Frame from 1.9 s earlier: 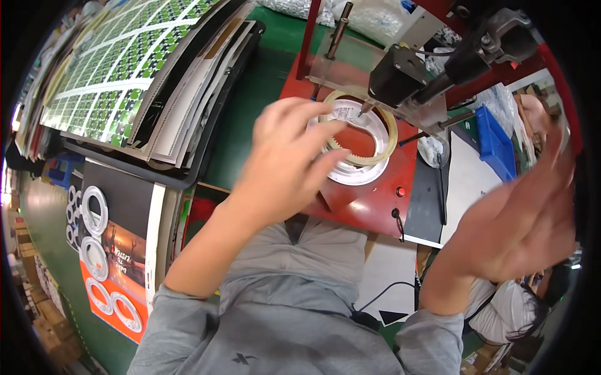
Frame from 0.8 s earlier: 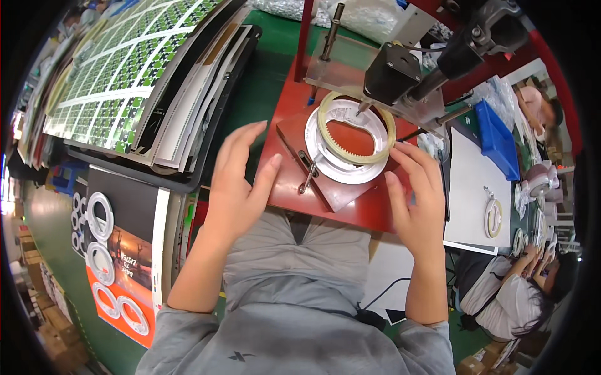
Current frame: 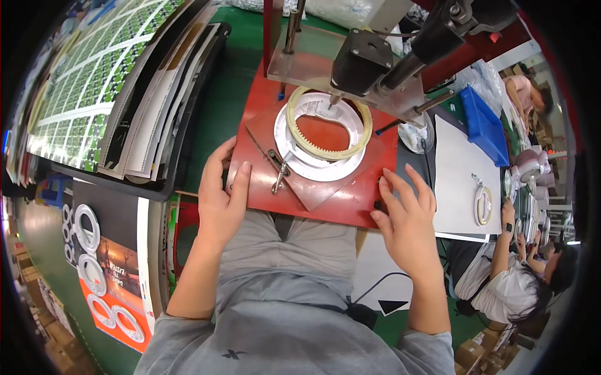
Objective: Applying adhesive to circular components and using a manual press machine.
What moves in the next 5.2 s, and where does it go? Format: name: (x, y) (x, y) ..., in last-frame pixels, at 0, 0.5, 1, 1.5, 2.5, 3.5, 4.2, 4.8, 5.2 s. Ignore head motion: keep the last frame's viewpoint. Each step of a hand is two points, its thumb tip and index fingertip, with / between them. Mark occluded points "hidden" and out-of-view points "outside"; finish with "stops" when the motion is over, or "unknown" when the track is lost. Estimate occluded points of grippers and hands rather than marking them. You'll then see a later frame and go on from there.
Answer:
left hand: (245, 165)/(234, 141) (263, 166)/(264, 144) (245, 156)/(236, 132) (244, 160)/(231, 135) (253, 159)/(244, 138) (301, 168)/(304, 161) (286, 164)/(287, 160) (286, 184)/(294, 161) (274, 187)/(293, 160)
right hand: (377, 213)/(384, 185) (361, 169)/(363, 148) (381, 209)/(389, 179) (386, 187)/(389, 164) (372, 220)/(388, 182) (351, 161)/(344, 147) (340, 164)/(333, 147) (341, 167)/(338, 150) (330, 174)/(325, 158)

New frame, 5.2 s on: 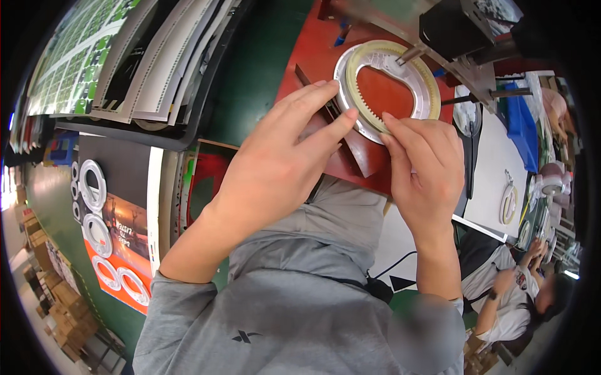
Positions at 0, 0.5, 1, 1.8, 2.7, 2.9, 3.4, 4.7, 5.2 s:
yellowish toothed ring: (393, 91) (386, 90) (390, 90) (387, 107) (351, 89) (338, 88) (385, 170) (504, 158) (504, 158)
white ring housing: (383, 96) (383, 96) (383, 96) (383, 96) (362, 92) (353, 93) (398, 175) (505, 159) (505, 159)
left hand: (322, 143)/(351, 116) (334, 111)/(340, 93) (349, 75)/(359, 61) (350, 78)/(361, 67) (345, 76)/(324, 58) (342, 87)/(330, 79) (390, 212)/(388, 174) outside outside
right hand: (387, 139)/(388, 120) (381, 140)/(382, 121) (384, 145)/(379, 121) (384, 97)/(412, 69) unknown

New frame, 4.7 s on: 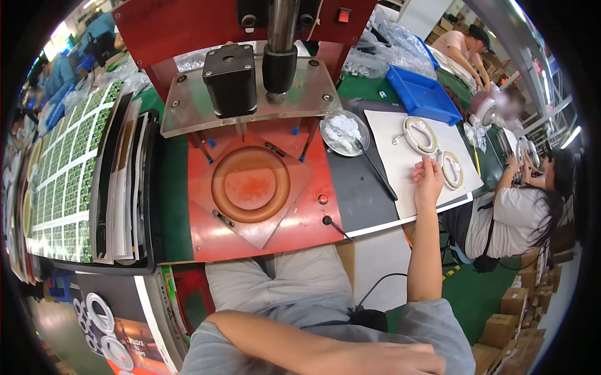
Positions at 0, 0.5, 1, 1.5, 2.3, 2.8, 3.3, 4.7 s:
white ring housing: (100, 313) (100, 313) (100, 313) (110, 302) (243, 183) (248, 183) stops
yellowish toothed ring: hidden hidden hidden hidden hidden (19, 232) (39, 217) (241, 292)
left hand: outside outside (153, 306)/(150, 300) (121, 308)/(108, 299) (242, 229)/(247, 210) (50, 202)/(39, 185) (48, 221)/(42, 219) (220, 297)/(228, 285)
right hand: (427, 157)/(422, 158) (435, 151)/(430, 152) (422, 154)/(429, 146) (429, 151)/(427, 151) (424, 155)/(419, 156) (424, 154)/(420, 155) (421, 152)/(418, 153) (285, 273)/(289, 293)

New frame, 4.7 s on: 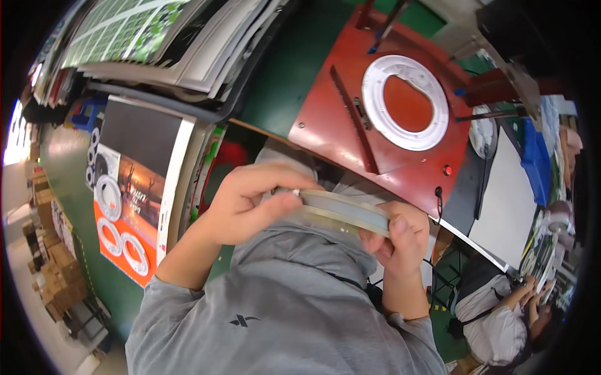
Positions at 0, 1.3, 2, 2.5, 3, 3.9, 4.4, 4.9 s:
yellowish toothed ring: (336, 212) (370, 174) (364, 212) (374, 210) (412, 219) (392, 247) (379, 236) (353, 187)
black adhesive brush: (483, 186) (494, 163) (499, 174) (497, 161) (483, 201) (446, 258) (492, 205) (484, 173)
left hand: (298, 200)/(310, 190) (324, 172)/(337, 150) (319, 175)/(338, 151) (325, 173)/(349, 151) (345, 161)/(391, 147) (354, 224)/(383, 205) (337, 227)/(363, 216) (302, 164)/(323, 134)
right hand: (391, 220)/(368, 239) (494, 173)/(495, 175) (504, 194)/(500, 190) (501, 177)/(502, 172) (493, 224)/(488, 210) (471, 294)/(476, 272) (503, 221)/(494, 209) (481, 190)/(486, 185)

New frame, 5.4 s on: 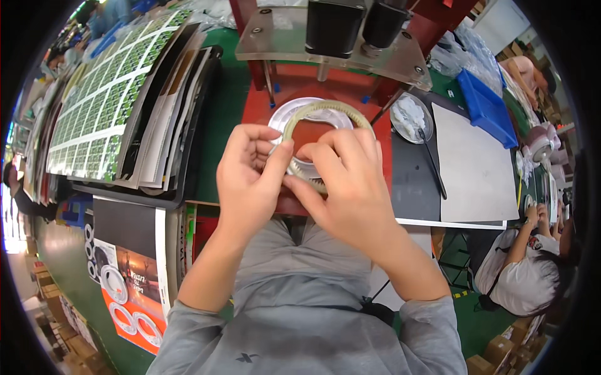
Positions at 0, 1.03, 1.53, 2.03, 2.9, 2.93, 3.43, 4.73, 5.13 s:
yellowish toothed ring: (329, 146) (324, 123) (322, 114) (327, 118) (331, 128) (331, 128) (328, 123) (325, 121) (331, 122)
left hand: (288, 143)/(275, 135) (333, 152)/(323, 119) (356, 139)/(330, 112) (336, 137)/(324, 114) unknown

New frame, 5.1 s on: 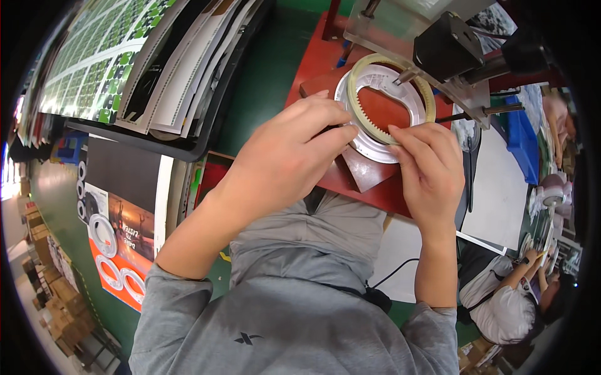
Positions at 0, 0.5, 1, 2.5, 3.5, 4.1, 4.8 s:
white ring housing: (380, 113) (380, 113) (380, 113) (380, 113) (299, 135) (292, 150) (305, 206)
yellowish toothed ring: (391, 98) (384, 108) (385, 109) (383, 107) (310, 112) (310, 135) (314, 169)
left hand: (332, 151)/(353, 132) (323, 151)/(343, 126) (346, 104)/(355, 83) (360, 100)/(356, 80) (285, 168)/(291, 150) (268, 219)/(278, 197) (278, 255)/(290, 231)
right hand: (394, 149)/(395, 131) (378, 156)/(379, 137) (378, 158)/(376, 140) (408, 134)/(432, 103) unknown

